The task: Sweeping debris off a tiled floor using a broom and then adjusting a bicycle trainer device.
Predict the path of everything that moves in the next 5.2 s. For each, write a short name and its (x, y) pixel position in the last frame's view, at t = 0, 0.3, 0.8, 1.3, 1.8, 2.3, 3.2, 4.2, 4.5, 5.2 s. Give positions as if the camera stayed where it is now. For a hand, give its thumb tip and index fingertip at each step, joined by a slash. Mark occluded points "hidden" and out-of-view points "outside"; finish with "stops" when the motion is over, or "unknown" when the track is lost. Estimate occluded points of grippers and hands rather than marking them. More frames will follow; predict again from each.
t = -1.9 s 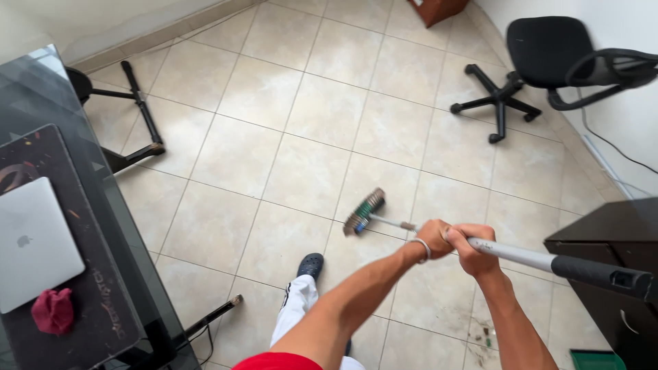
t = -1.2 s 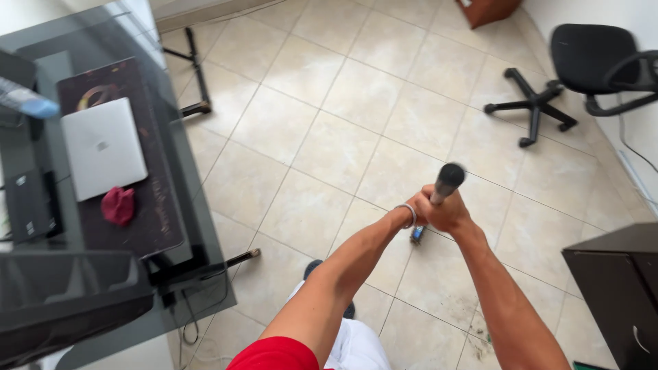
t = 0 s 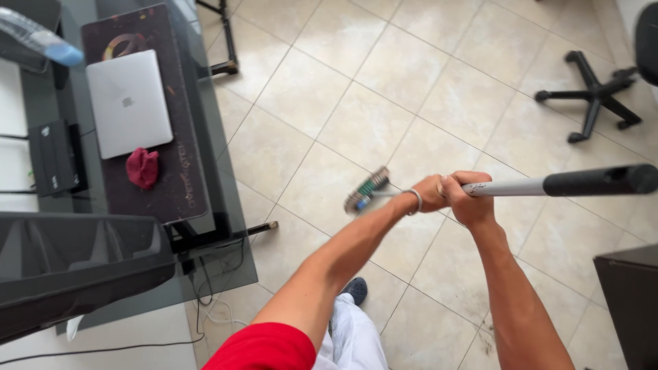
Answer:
broom with silver handle: (442, 190) (475, 220) (409, 189) (328, 189) (436, 263) (460, 301) outside outside outside outside
left hand: (456, 201)/(449, 201) (481, 219)/(480, 219) (415, 190)/(415, 187) (331, 184)/(326, 188) (441, 259)/(440, 259) (460, 308)/(464, 302) outside outside outside outside
right hand: (446, 177)/(449, 193) (462, 205)/(473, 222) (398, 174)/(399, 191) (318, 181)/(323, 195) (424, 256)/(437, 276) (457, 310)/(459, 315) outside outside outside outside

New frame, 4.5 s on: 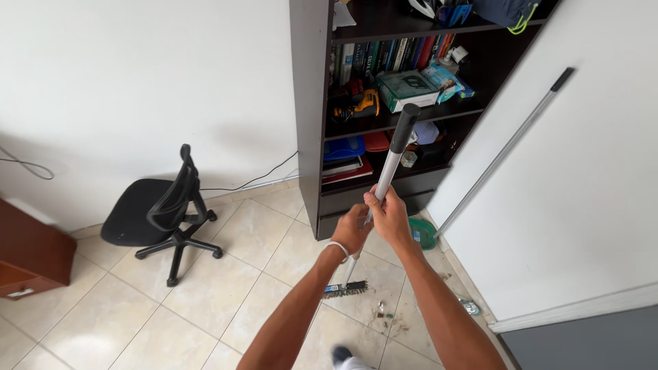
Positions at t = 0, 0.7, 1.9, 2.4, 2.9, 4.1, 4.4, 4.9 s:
broom with silver handle: (369, 218) (360, 143) (381, 127) (381, 127) hidden hidden hidden hidden
black wheeled office chair: (159, 216) (159, 216) (159, 216) (159, 216) (159, 216) (222, 217) (224, 226) (220, 254)
left hand: (371, 224)/(367, 208) (360, 149)/(355, 121) (337, 183)/(329, 160) (342, 264)/(327, 253) (304, 263)/(295, 261) (264, 176)/(255, 194) (269, 177)/(264, 195) (267, 198)/(262, 212)
right hand: (365, 196)/(370, 195) (355, 128)/(358, 129) (376, 179)/(373, 170) unknown

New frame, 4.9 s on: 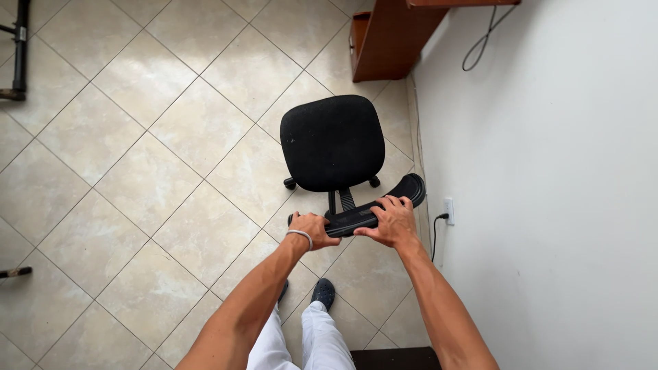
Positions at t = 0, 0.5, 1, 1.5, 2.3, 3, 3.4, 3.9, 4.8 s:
black wheeled office chair: (337, 164) (287, 114) (289, 20) outside outside outside outside outside outside
left hand: (337, 243)/(326, 228) (286, 181)/(278, 171) (275, 56)/(256, 56) outside outside outside outside outside outside
right hand: (355, 235)/(375, 210) (299, 172)/(322, 151) (284, 53)/(309, 46) outside outside outside outside outside outside

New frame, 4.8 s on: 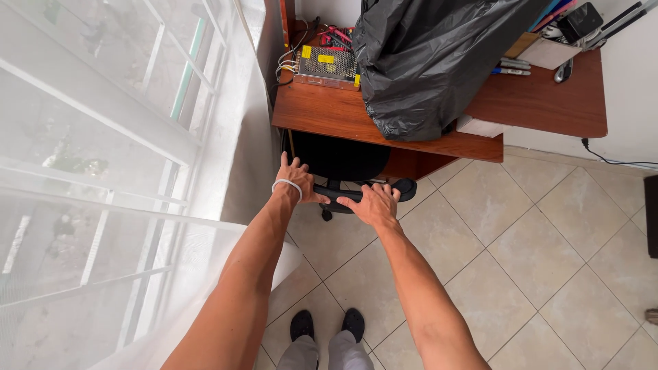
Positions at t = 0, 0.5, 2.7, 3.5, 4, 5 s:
left hand: (330, 205)/(303, 188) (325, 194)/(319, 154) outside outside outside outside
right hand: (338, 202)/(363, 193) (377, 192)/(390, 170) outside outside outside outside

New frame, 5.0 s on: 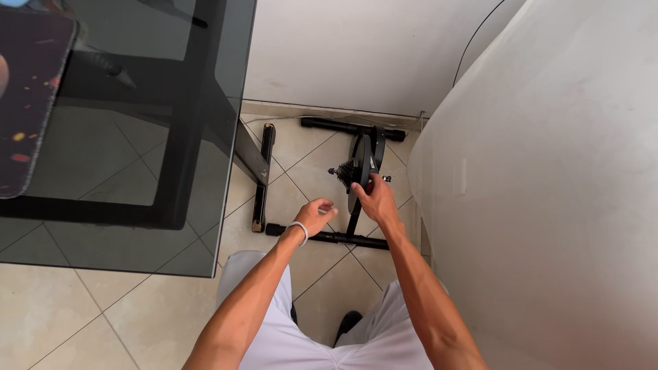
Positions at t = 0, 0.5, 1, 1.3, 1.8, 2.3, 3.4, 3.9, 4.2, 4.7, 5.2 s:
black bicycle trainer: (360, 177) (355, 182) (358, 183) (358, 188) (368, 202) (363, 205) (350, 214) (351, 216) (347, 212) (345, 210) (351, 222)
left hand: (335, 211)/(330, 205) (368, 206)/(356, 191) (367, 200)/(357, 198) (367, 201)/(356, 199) (382, 189)/(370, 190) (376, 196)/(360, 197) (358, 212)/(348, 207) (324, 206)/(326, 186) (323, 212)/(317, 198) (317, 209)/(313, 201) (332, 224)/(319, 206)
right hand: (354, 184)/(367, 176) (357, 179)/(365, 181) (358, 180)/(366, 182) (355, 177)/(364, 178) (366, 163)/(380, 166) (359, 167)/(371, 173) (345, 181)/(357, 181) (375, 184)/(368, 181) (367, 212)/(366, 197) (360, 209)/(363, 193) (369, 226)/(364, 201)

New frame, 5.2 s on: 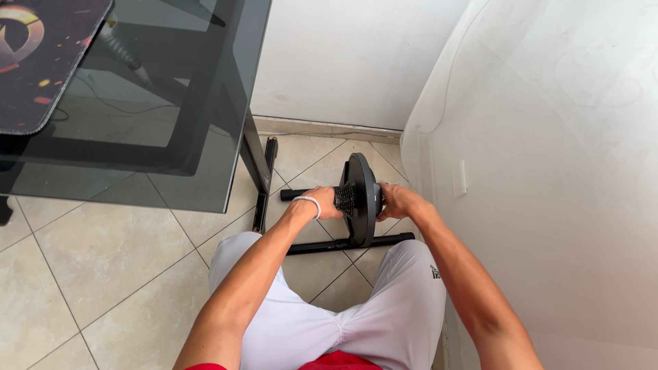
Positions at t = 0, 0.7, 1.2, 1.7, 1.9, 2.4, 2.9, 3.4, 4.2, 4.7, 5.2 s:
black bicycle trainer: (357, 203) (356, 200) (364, 212) (365, 224) (364, 223) (349, 216) (279, 267) (212, 328) outside outside outside
left hand: (340, 218)/(327, 200) (336, 211)/(329, 199) (340, 221)/(333, 212) (339, 231)/(333, 223) (339, 228)/(334, 221) (313, 222)/(317, 220) (240, 288)/(246, 282) outside/(176, 365) outside outside outside
right hand: (378, 221)/(374, 196) (380, 203)/(386, 198) (390, 212)/(395, 210) (391, 232)/(398, 227) (393, 231)/(402, 226) (380, 219)/(390, 217) (316, 257)/(319, 253) (247, 297)/(248, 285) outside outside outside

